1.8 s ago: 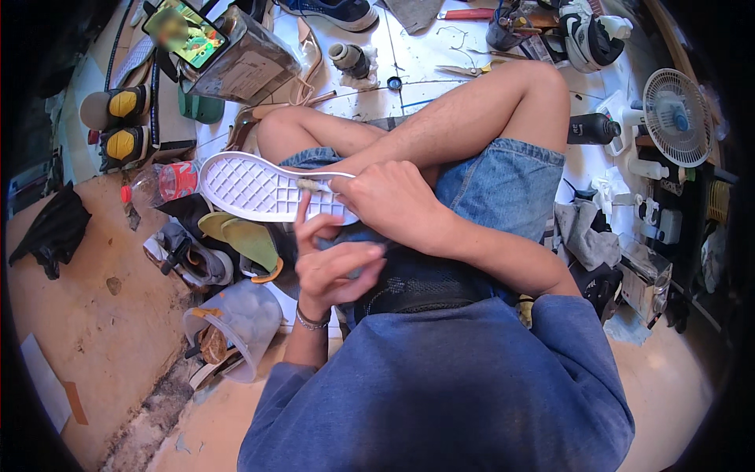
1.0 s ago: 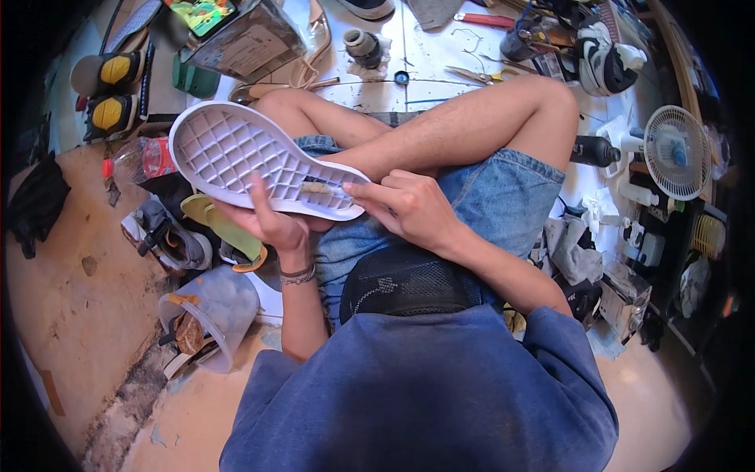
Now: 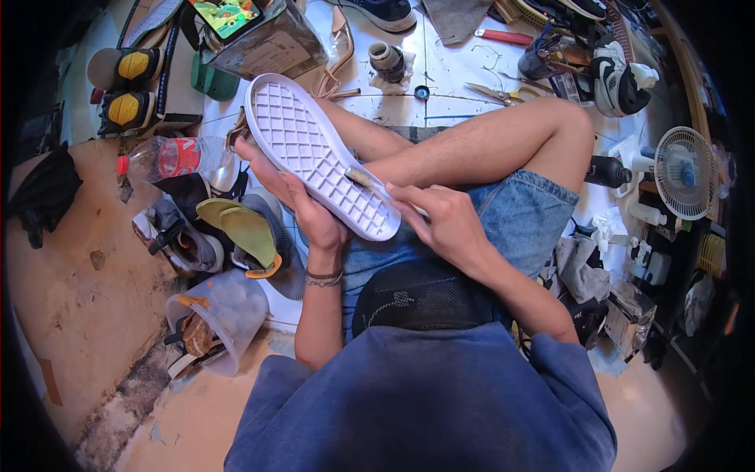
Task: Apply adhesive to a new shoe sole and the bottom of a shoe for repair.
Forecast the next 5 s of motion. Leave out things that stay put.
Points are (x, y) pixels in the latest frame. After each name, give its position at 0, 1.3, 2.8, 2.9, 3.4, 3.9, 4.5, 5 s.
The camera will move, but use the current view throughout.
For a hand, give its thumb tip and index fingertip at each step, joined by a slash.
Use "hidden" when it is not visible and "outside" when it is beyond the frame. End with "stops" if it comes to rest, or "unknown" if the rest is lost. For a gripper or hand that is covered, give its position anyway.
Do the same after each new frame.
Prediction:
white rubber shoe sole: (316, 159) (313, 161) (318, 161) (333, 153) (461, 23) (457, 28) stops
toothbrush: (382, 190) (363, 181) (419, 158) (413, 170) (546, 93) hidden hidden hidden
left hand: (286, 174)/(306, 142) (270, 182)/(263, 147) (268, 179)/(270, 138) (283, 172)/(275, 133) (360, 93)/(336, 49) (287, 90)/(293, 77) (272, 97)/(285, 83) (272, 92)/(288, 79)
right hand: (406, 207)/(398, 192) (383, 196)/(377, 180) (409, 194)/(422, 193) (390, 226)/(412, 185) (469, 120)/(507, 81) (448, 66)/(483, 45) (490, 36)/(502, 34) (604, 107)/(631, 115)

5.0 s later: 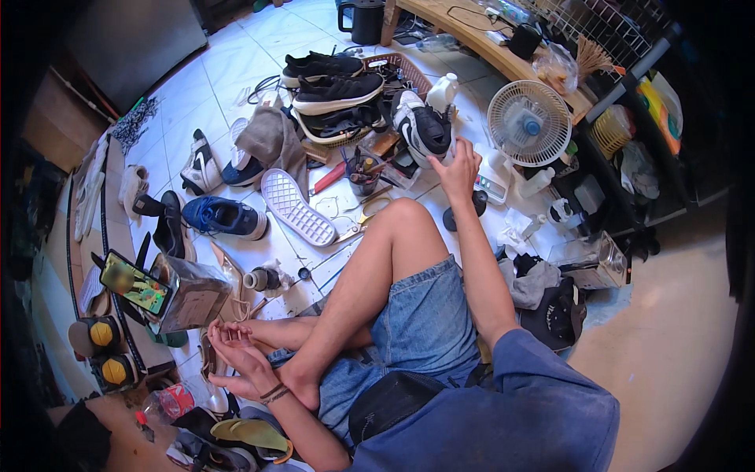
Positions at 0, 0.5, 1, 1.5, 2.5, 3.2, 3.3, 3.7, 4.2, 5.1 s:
toothbrush: hidden hidden (517, 115) (374, 368) (419, 219) (364, 347) (342, 372) (299, 224) (308, 255) (313, 260)
black and white high-top sneaker without sole: (423, 130) (419, 125) (455, 99) (275, 322) (378, 245) (306, 382) (296, 399) (288, 405) (278, 390) (299, 393)
blue-handled paintbrush: (327, 278) (327, 278) (327, 278) (327, 278) (327, 278) (327, 278) (327, 278) (327, 278) (327, 278) (312, 237)
left hand: (211, 335)/(215, 320) (212, 336)/(216, 321) (222, 334)/(232, 319) (251, 353)/(258, 312) (361, 312)/(347, 271) (222, 385)/(242, 322) (206, 389)/(252, 341) (220, 393)/(268, 361) (216, 372)/(266, 346) (218, 383)/(256, 341)
right hand: (432, 157)/(455, 138) (424, 149)/(441, 135) (467, 141)/(494, 140) (354, 392)/(363, 368) (414, 259)/(404, 240) (375, 397)/(355, 361) (361, 412)/(346, 382) (314, 225)/(326, 226) (344, 273)/(338, 266) (322, 239)/(320, 231)

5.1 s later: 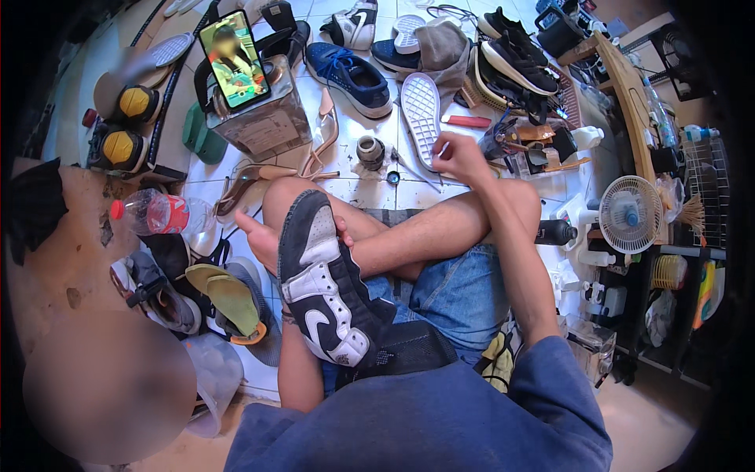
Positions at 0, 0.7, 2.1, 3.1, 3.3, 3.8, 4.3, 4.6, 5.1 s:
black and white high-top sneaker without sole: (323, 286) (326, 281) (328, 283) (358, 302) (355, 316) (345, 323) stops
blue-handled paintbrush: (439, 153) (381, 109) (437, 139) (502, 218) (497, 228) (425, 258) (427, 247) (430, 252) (438, 217)
left hand: (236, 224)/(326, 206) (244, 214)/(329, 208) (287, 207)/(339, 216) (360, 205)/(381, 185) (373, 223)/(387, 208) (363, 241)/(375, 229) stops
right hand: (434, 162)/(437, 154) (377, 111)/(383, 107) (440, 132)/(425, 136) (503, 213)/(490, 207) (501, 225)/(486, 219) (416, 263)/(403, 260) (409, 255)/(403, 254) (404, 262)/(399, 263) (422, 219)/(416, 218)

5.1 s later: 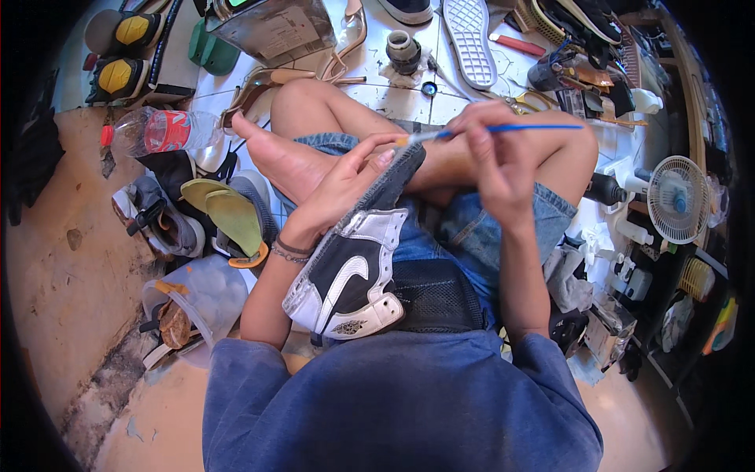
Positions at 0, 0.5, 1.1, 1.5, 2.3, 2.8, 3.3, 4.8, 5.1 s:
black and white high-top sneaker without sole: (355, 250) (352, 239) (352, 232) (353, 244) (351, 243) (352, 243) (352, 241) (350, 275) (350, 275)
blue-handled paintbrush: (486, 130) (459, 6) (466, 12) (462, 134) (467, 173) (470, 169) (505, 52) (507, 250) (491, 265)
left hand: (390, 153)/(406, 143) (380, 151)/(404, 138) (390, 143)/(413, 128) (387, 149)/(413, 138) (385, 150)/(408, 134) (388, 149)/(410, 134) (390, 155)/(411, 138) (363, 197)/(388, 156) (367, 200)/(386, 158)
right hand: (465, 129)/(457, 127) outside/(448, 5) (475, 2)/(455, 5) (473, 132)/(470, 122) (459, 156)/(455, 156) (458, 153)/(455, 153) (487, 44)/(478, 49) (509, 250)/(492, 233) (486, 245)/(480, 239)

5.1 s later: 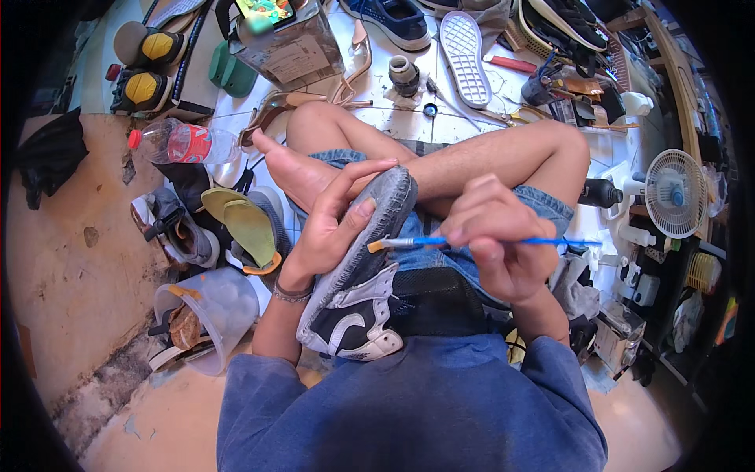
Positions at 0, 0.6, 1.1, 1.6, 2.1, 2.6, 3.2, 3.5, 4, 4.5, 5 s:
black and white high-top sneaker without sole: (357, 271) (359, 272) (340, 263) (345, 264) (349, 272) (349, 275) (351, 277) (351, 275) (339, 265) (343, 277) (350, 286)
blue-handled paintbrush: (481, 241) (518, 131) (401, 44) (492, 123) (490, 216) (480, 234) (505, 187) (532, 96) (402, 45) (499, 190) (489, 245)
left hand: (373, 200)/(390, 166) (364, 210)/(375, 170) (345, 192)/(369, 163) (356, 194)/(397, 172) (359, 204)/(399, 180) (360, 213)/(397, 183) (359, 218)/(395, 189) (355, 219)/(393, 190) (336, 210)/(379, 182) (338, 224)/(389, 192) (342, 234)/(389, 201)
right hand: (475, 223)/(470, 219) (502, 122)/(498, 121) (396, 48)/(403, 49) (525, 113)/(501, 115) (486, 221)/(471, 206) (473, 235)/(452, 218) (483, 213)/(472, 206) (526, 82)/(503, 87) (400, 47)/(398, 48) (536, 202)/(495, 175) (501, 244)/(469, 227)

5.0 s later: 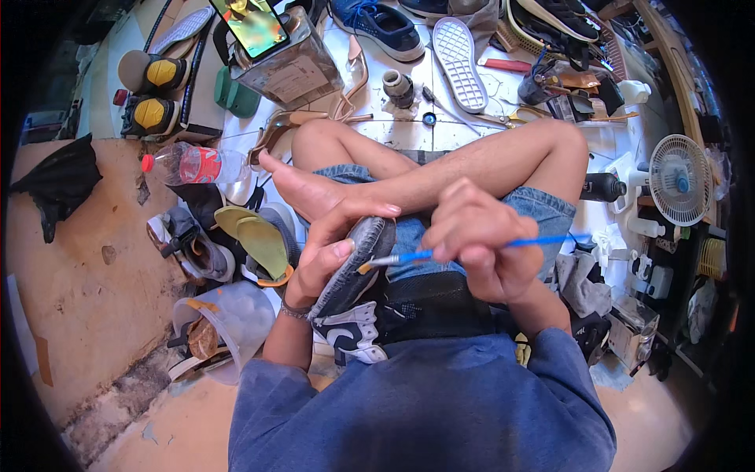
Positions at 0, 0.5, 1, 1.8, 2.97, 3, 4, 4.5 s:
black and white high-top sneaker without sole: (353, 293) (351, 286) (321, 243) (369, 249) (466, 239) (466, 240) (421, 218) (412, 222)
blue-handled paintbrush: (472, 248) (474, 186) (402, 48) (567, 51) (597, 202) (604, 205) (401, 62) (497, 72)
left hand: (343, 244)/(388, 211) (345, 242)/(387, 207) (294, 327)/(308, 198) (398, 287)/(362, 200) (491, 254)/(502, 203) (491, 256)/(502, 205) (422, 234)/(428, 184) (409, 231)/(402, 194)
right hand: (481, 246)/(455, 232) (476, 168)/(461, 175) (387, 56)/(393, 60) (604, 49)/(569, 42) (604, 217)/(574, 211) (605, 215)/(577, 209) (391, 68)/(402, 72) (500, 63)/(486, 67)

